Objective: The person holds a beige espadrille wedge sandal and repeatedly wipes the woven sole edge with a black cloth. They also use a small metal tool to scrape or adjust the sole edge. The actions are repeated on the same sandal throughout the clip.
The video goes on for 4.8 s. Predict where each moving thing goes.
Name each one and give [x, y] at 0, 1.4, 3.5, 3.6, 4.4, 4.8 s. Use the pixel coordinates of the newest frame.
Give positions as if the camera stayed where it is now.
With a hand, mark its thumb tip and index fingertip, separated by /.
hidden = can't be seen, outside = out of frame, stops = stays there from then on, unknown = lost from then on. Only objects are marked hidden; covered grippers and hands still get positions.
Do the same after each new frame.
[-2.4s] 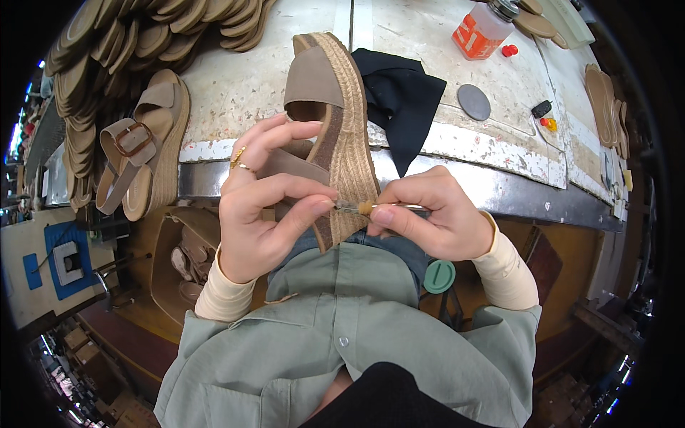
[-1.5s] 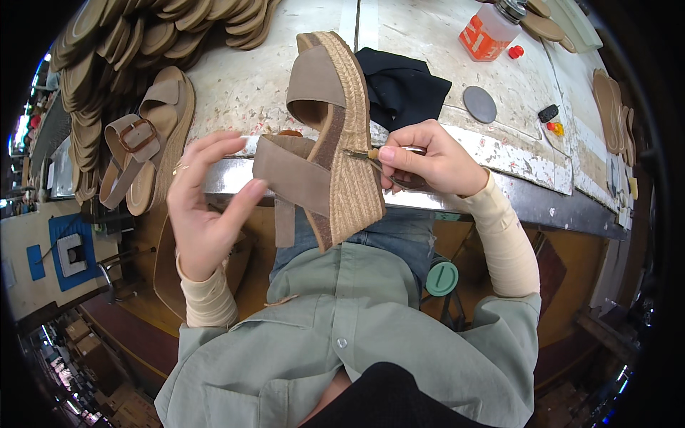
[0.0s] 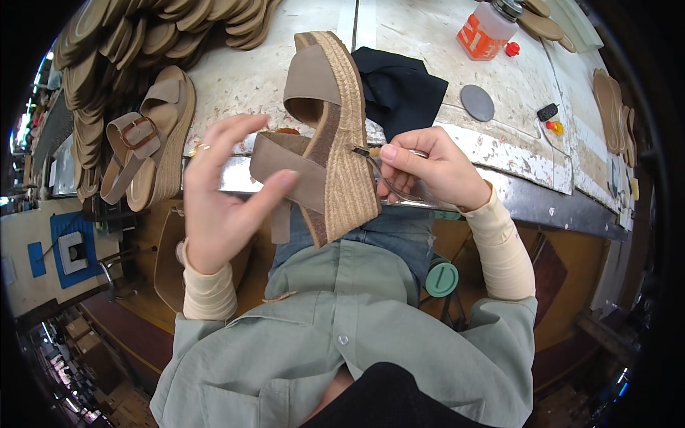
small metal nippers: [379, 156] [389, 202] [380, 161] [381, 161] [381, 159] [378, 156]
left hand: [284, 175]/[262, 121] [342, 200]/[333, 177] [333, 154]/[323, 124] [334, 154]/[323, 124] [335, 139]/[321, 129] [335, 139]/[321, 128]
right hand: [383, 147]/[386, 177] [396, 193]/[398, 222] [383, 157]/[380, 184] [382, 158]/[380, 184] [384, 154]/[382, 184] [379, 152]/[377, 182]

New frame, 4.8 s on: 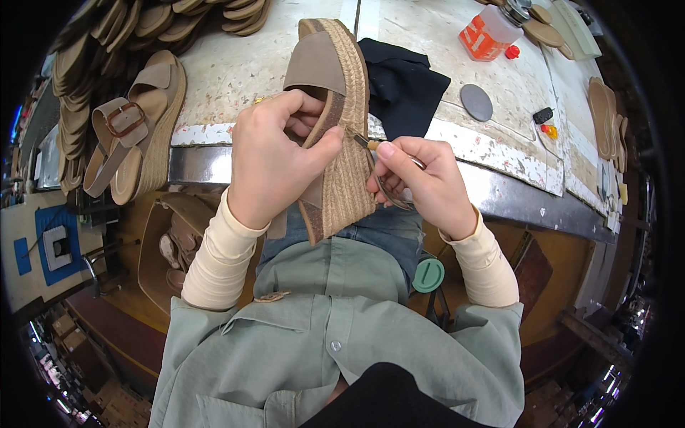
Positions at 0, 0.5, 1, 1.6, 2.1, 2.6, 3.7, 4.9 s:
beige espadrille wedge sandal: [335, 131] [333, 133] [316, 131] [299, 144] [297, 146] [297, 148] [297, 149] [318, 125]
small metal nippers: [379, 151] [404, 165] [382, 181] [339, 192] [337, 194] [335, 198] [335, 197] [356, 192]
left hand: [335, 131]/[321, 119] [328, 88]/[294, 41] [320, 58]/[311, 31] [228, 113]/[204, 77] [227, 120]/[201, 80] [227, 122]/[198, 82] [223, 127]/[196, 87] [270, 65]/[244, 35]
right hand: [380, 147]/[376, 178] [418, 161]/[403, 192] [398, 177]/[379, 202] [354, 188]/[332, 218] [350, 187]/[329, 217] [350, 194]/[332, 228] [348, 191]/[331, 227] [368, 189]/[352, 220]

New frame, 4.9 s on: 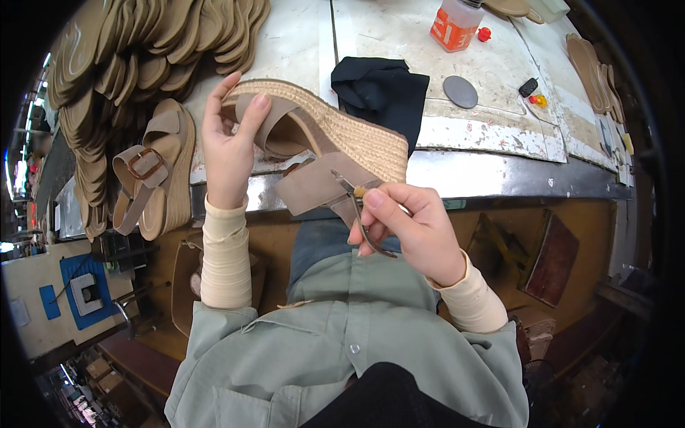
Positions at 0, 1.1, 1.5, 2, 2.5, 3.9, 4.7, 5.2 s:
small metal nippers: [361, 197] [394, 136] [394, 153] [380, 166] [377, 166] [375, 220] [379, 171] [377, 167]
left hand: [265, 99]/[237, 76] [213, 201]/[220, 222] [286, 204]/[268, 169] [340, 182]/[318, 138] [341, 182]/[322, 138] [341, 218]/[334, 202] [342, 188]/[313, 132] [341, 186]/[320, 144]
right hand: [371, 192]/[363, 224] [406, 139]/[389, 166] [405, 147]/[396, 175] [385, 162]/[385, 191] [380, 160]/[384, 190] [380, 222]/[385, 242] [381, 163]/[388, 195] [377, 164]/[389, 194]

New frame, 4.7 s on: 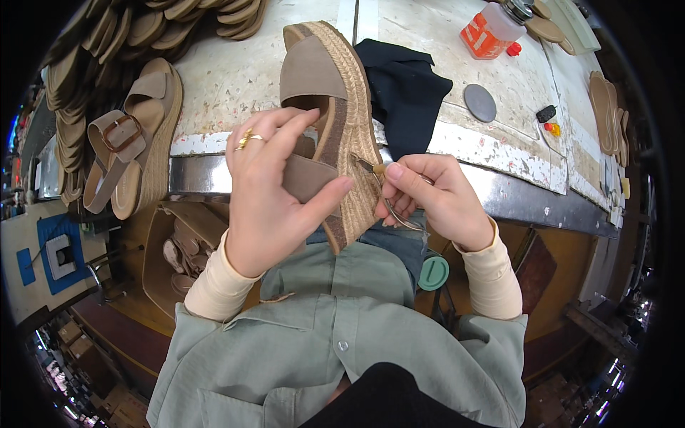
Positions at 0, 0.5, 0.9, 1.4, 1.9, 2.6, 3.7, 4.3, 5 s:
small metal nippers: [382, 172] [381, 168] [383, 171] [379, 170] [379, 170] [387, 196] [371, 182] [376, 180] [377, 181]
left hand: [339, 185]/[317, 118] [338, 181]/[322, 131] [333, 179]/[324, 132] [331, 179]/[322, 132] [335, 179]/[325, 132] [344, 189]/[320, 125] [330, 170]/[315, 134] [328, 166]/[313, 149] [328, 166]/[315, 147]
right hand: [387, 165]/[387, 199] [383, 165]/[389, 198] [389, 167]/[386, 198] [383, 169]/[385, 199] [385, 165]/[383, 199] [394, 191]/[396, 225] [382, 172]/[376, 205] [386, 172]/[379, 206] [386, 173]/[380, 209]

